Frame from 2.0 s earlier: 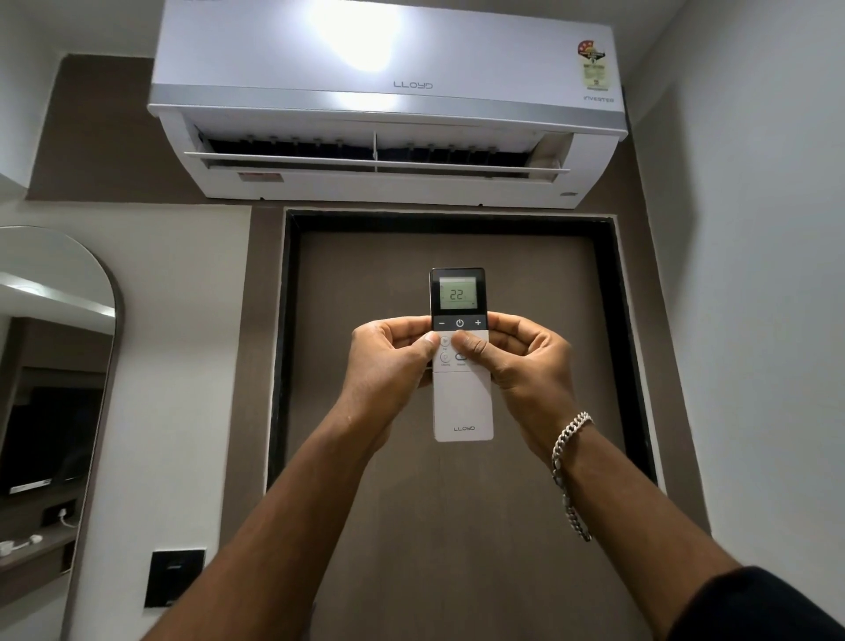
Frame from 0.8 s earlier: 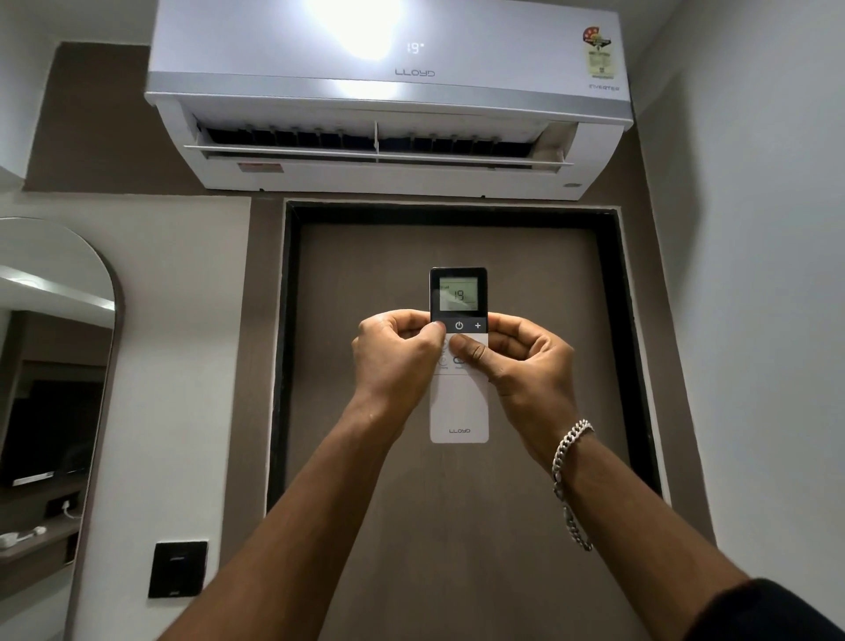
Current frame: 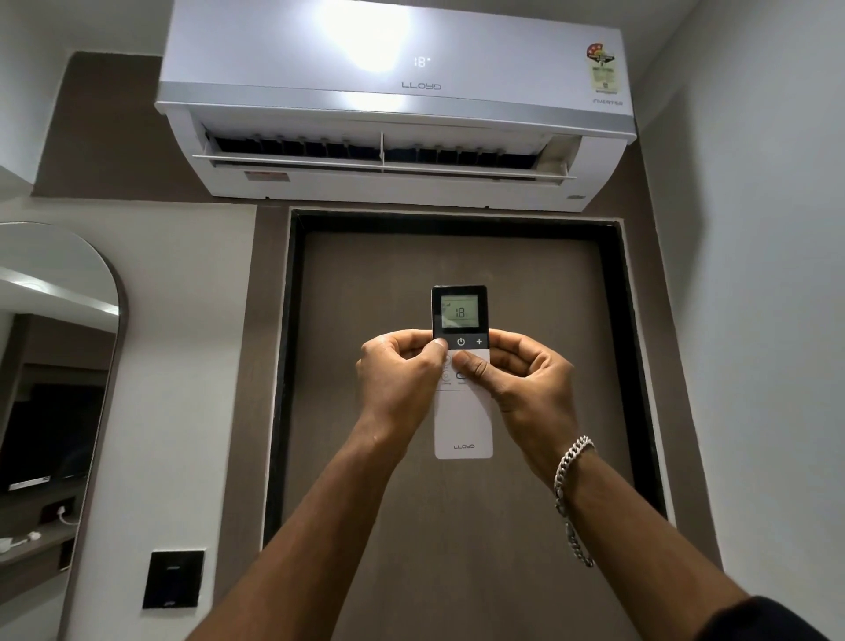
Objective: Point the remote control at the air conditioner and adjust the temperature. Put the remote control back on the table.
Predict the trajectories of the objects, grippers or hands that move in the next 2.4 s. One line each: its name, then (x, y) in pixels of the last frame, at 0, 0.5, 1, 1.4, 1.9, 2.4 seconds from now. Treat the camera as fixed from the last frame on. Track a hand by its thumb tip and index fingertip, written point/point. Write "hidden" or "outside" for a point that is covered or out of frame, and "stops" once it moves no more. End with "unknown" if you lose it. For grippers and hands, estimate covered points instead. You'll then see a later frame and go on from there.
white air conditioner remote control: (462, 371) (462, 374) (471, 377) (483, 391) outside outside
left hand: (444, 339)/(448, 339) (440, 341)/(449, 345) (449, 345)/(459, 345) (464, 360)/(473, 362) outside outside
right hand: (460, 363)/(477, 336) (459, 367)/(476, 338) (470, 370)/(484, 339) (481, 386)/(494, 355) outside outside

